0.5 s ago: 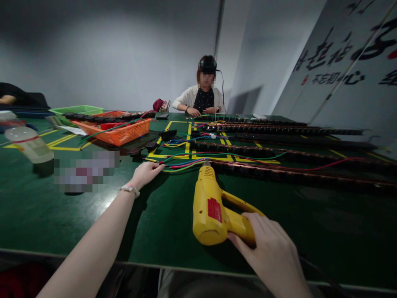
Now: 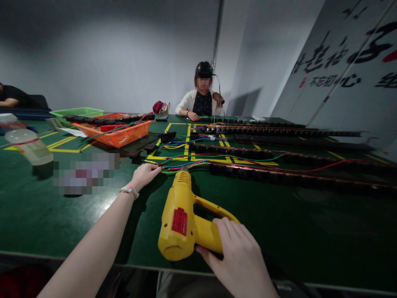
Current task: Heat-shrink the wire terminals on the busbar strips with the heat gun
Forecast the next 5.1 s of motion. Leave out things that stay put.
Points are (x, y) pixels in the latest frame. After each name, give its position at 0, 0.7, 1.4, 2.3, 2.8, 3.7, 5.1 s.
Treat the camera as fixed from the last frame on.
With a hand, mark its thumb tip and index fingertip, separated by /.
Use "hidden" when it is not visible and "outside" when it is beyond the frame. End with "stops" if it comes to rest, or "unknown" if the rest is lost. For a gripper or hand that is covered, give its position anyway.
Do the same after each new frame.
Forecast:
yellow heat gun: (182, 219) (173, 226) (214, 219) (199, 216) (168, 225) (187, 221) (192, 214)
right hand: (204, 243)/(211, 224) (200, 251)/(203, 228) (238, 242)/(242, 223) (216, 245)/(230, 226) (185, 249)/(198, 227) (212, 244)/(214, 223) (210, 221)/(211, 226)

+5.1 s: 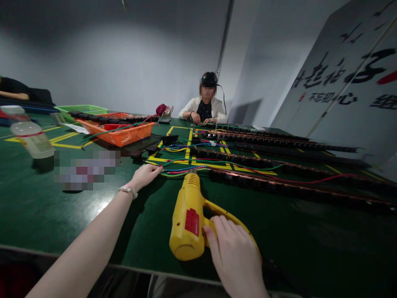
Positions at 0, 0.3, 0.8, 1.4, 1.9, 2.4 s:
yellow heat gun: (192, 218) (171, 223) (156, 225) (172, 226) (201, 220) (216, 217)
right hand: (209, 226)/(210, 231) (188, 230)/(190, 229) (149, 278)/(174, 219) (184, 262)/(196, 226) (217, 248)/(225, 226) (228, 243)/(241, 228)

